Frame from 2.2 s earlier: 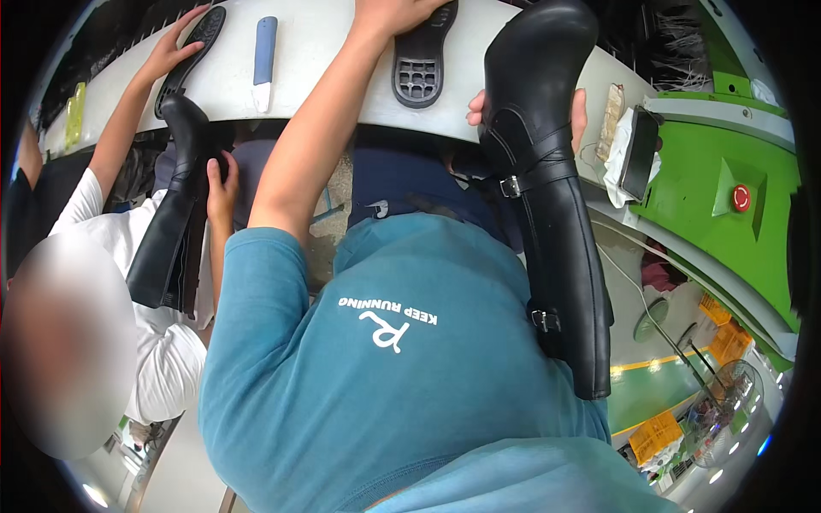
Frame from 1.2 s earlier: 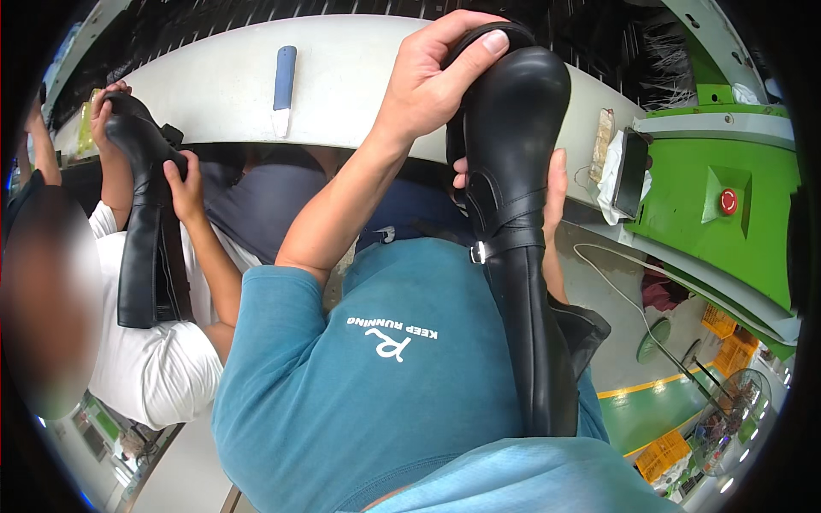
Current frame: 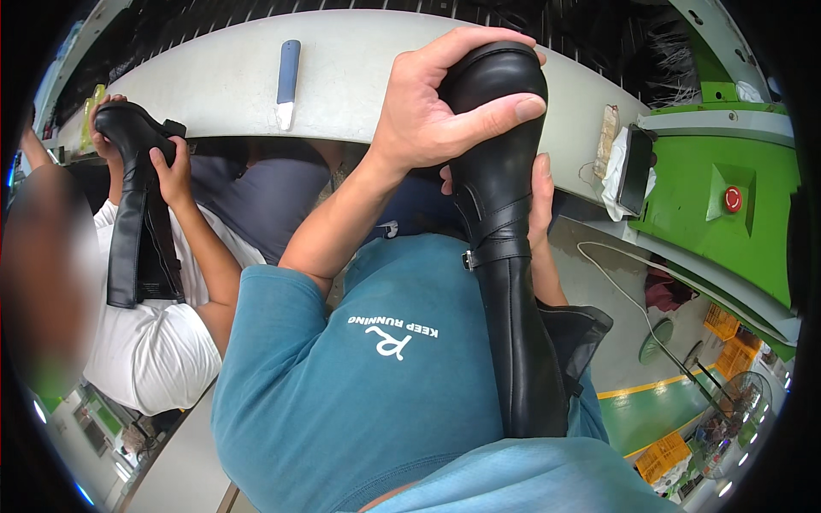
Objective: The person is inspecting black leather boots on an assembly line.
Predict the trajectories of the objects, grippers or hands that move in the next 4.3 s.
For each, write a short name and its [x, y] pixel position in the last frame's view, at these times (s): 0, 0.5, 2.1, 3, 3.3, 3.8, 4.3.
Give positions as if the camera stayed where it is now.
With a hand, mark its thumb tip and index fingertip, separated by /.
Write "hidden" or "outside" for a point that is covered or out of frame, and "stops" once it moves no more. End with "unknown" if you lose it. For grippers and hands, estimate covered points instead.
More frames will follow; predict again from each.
black leather boot: [504, 237] [504, 236] [514, 245] [538, 238] [543, 240] [544, 238] [541, 232]
black rubber sole: [485, 51] [486, 51] [518, 64] [512, 84] [515, 102] stops
left hand: [524, 103]/[529, 45] [533, 110]/[529, 46] [543, 131]/[550, 67] [502, 143]/[501, 69] [479, 166]/[486, 91] [480, 168]/[488, 93] [472, 153]/[477, 95]
right hand: [554, 150]/[463, 136] [554, 153]/[466, 135] [559, 160]/[475, 141] [553, 180]/[579, 147] [567, 182]/[584, 152] [564, 184]/[581, 152] [563, 176]/[578, 142]

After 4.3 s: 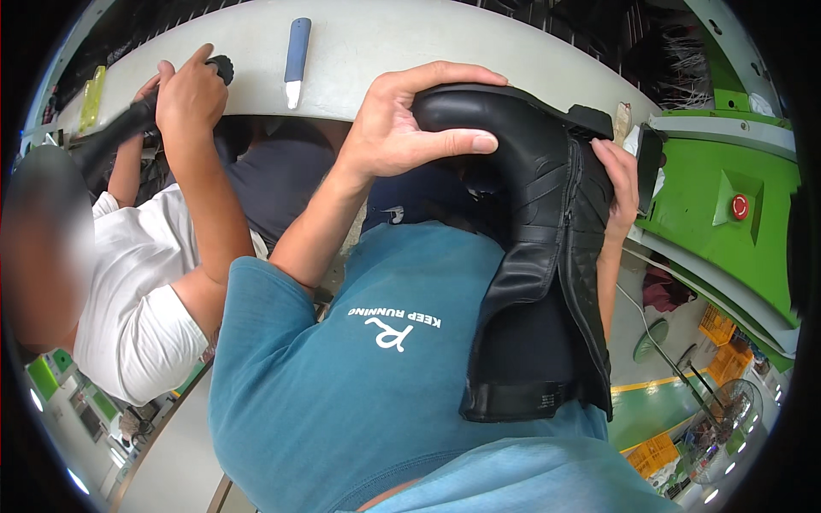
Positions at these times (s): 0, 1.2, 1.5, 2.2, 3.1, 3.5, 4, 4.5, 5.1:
black leather boot: [554, 231] [549, 82] [547, 80] [548, 81] [549, 83] [548, 91] [556, 90] stops
black rubber sole: [532, 100] [520, 169] [518, 169] [513, 164] [509, 166] [504, 163] [518, 163] [531, 160] [544, 159]
left hand: [488, 145]/[497, 84] [478, 180]/[482, 134] [475, 181]/[479, 135] [481, 177]/[485, 130] [482, 175]/[490, 126] [489, 177]/[493, 126] [495, 169]/[500, 126] [531, 173]/[529, 128] [529, 163]/[517, 124]
right hand: [577, 173]/[595, 140] [547, 166]/[565, 128] [511, 177]/[538, 154] [504, 171]/[530, 153] [511, 172]/[525, 147] [510, 168]/[530, 161] [526, 168]/[545, 148] [547, 169]/[559, 155] [589, 113]/[587, 106]

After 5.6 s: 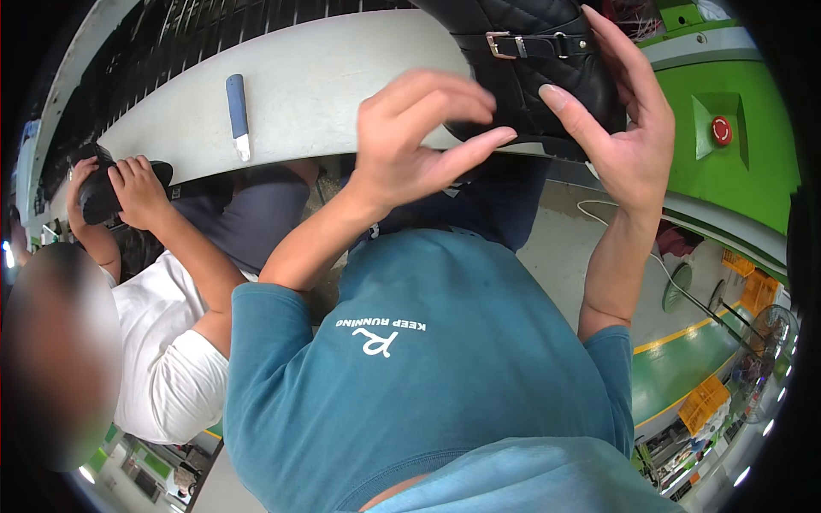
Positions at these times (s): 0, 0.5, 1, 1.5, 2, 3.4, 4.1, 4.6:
black leather boot: [532, 58] [455, 107] [384, 60] [382, 51] [343, 42] [322, 154] [425, 151] [396, 105]
black rubber sole: [558, 144] [568, 142] [497, 81] [475, 68] [493, 59] [477, 143] [493, 71] [477, 43]
left hand: [507, 156]/[484, 117] [474, 147]/[491, 45] [417, 104]/[406, 16] [412, 110]/[393, 17] [375, 80]/outside [274, 115]/[265, 100] [309, 150]/[310, 121] [372, 156]/[313, 105]
right hand: [554, 112]/[601, 20] [506, 160]/[529, 57] [569, 61]/[485, 14] [533, 40]/[480, 14] [577, 45]/[529, 27] [509, 199]/[521, 169] [523, 165]/[543, 137] [517, 133]/[534, 98]

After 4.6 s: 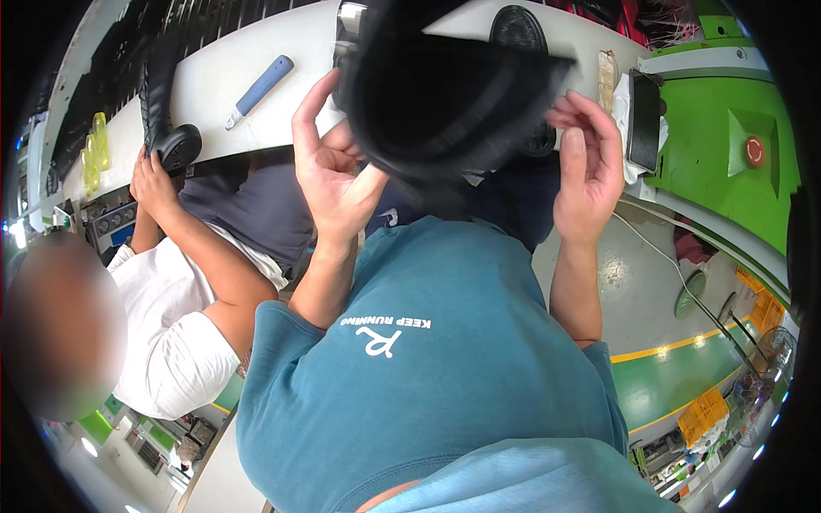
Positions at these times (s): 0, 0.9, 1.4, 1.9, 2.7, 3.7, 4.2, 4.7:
black leather boot: [430, 90] [432, 26] [408, 96] [416, 38] [443, 74] [406, 90] [440, 87] [427, 86]
black rubber sole: [520, 45] [520, 45] [520, 45] [524, 58] hidden [441, 10] stops
left hand: [402, 142]/[340, 85] [421, 90]/outside [399, 87]/[340, 23] [416, 86]/[352, 18] [420, 109]/[373, 45] [371, 81]/[374, 57] [406, 92]/[373, 45] [405, 95]/[370, 46]
right hand: [555, 130]/[575, 96] [374, 141]/outside [370, 161]/outside [513, 94]/[545, 55] unknown

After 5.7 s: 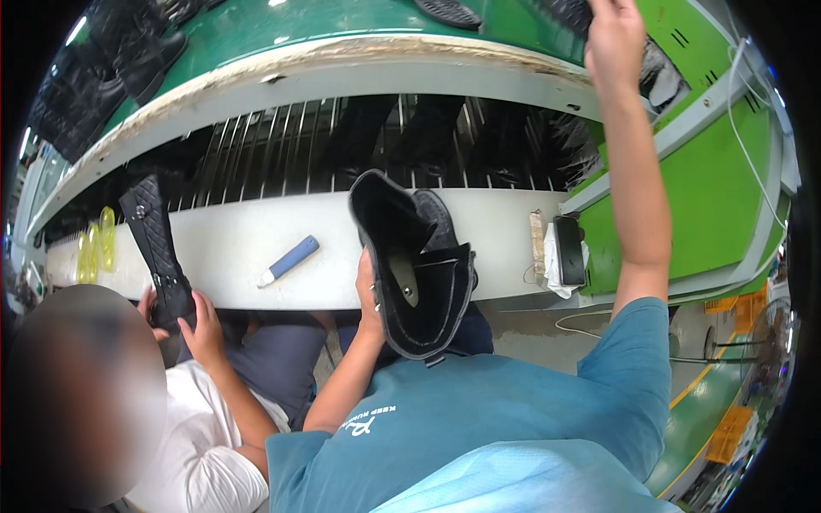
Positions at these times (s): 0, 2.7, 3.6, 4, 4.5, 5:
black leather boot: [408, 267] [412, 322] [391, 261] [384, 267] [382, 261] [384, 273]
black rubber sole: [568, 13] hidden [529, 10] stops
left hand: [398, 275]/[383, 242] [351, 83]/[342, 73] [366, 172]/[437, 190] [322, 191]/[381, 215] [299, 195]/[373, 211] [275, 184]/[385, 190]
right hand: outside [566, 19]/[576, 17] [564, 25]/[569, 24] unknown

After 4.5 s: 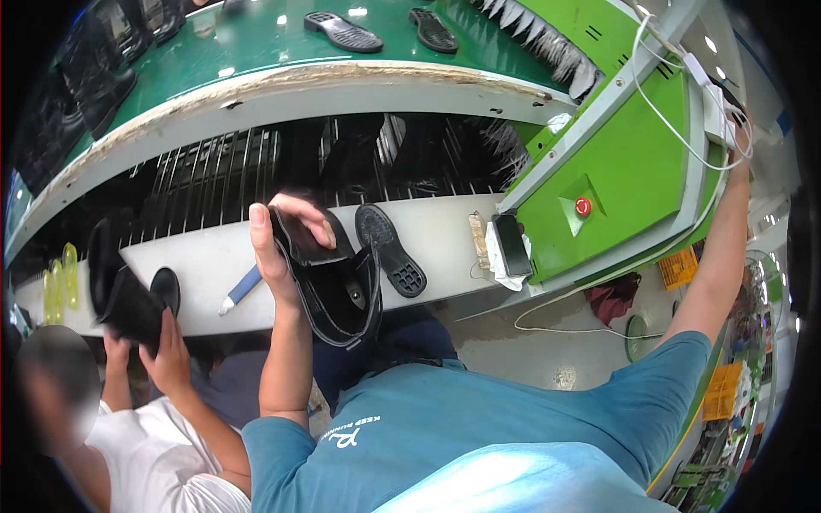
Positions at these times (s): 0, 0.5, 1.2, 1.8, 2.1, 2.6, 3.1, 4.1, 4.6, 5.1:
black leather boot: [327, 276] [332, 281] [371, 263] [371, 263] [371, 263] [371, 263] [371, 263] [308, 313] [287, 315] [300, 299]
black rubber sole: hidden [744, 169] [442, 151] [440, 157] [441, 171] [526, 125] [406, 175] hidden hidden hidden
black rubber sole: hidden hidden [363, 113] [363, 128] [397, 179] [391, 161] [400, 185] hidden hidden hidden
left hand: [250, 206]/[316, 216] [228, 195]/[325, 193] [348, 145]/[357, 117] [342, 129]/[345, 122] [338, 137]/[355, 136] [333, 138]/[350, 133] [335, 137]/[362, 133] [274, 187]/[274, 190] [257, 190]/[253, 192] [329, 249]/[350, 260]
right hand: [725, 102]/[734, 98] [717, 183]/[750, 187] [471, 216]/[493, 195] [452, 234]/[499, 206] [492, 226]/[521, 199] [538, 198]/[570, 186] [418, 233]/[455, 194] unknown

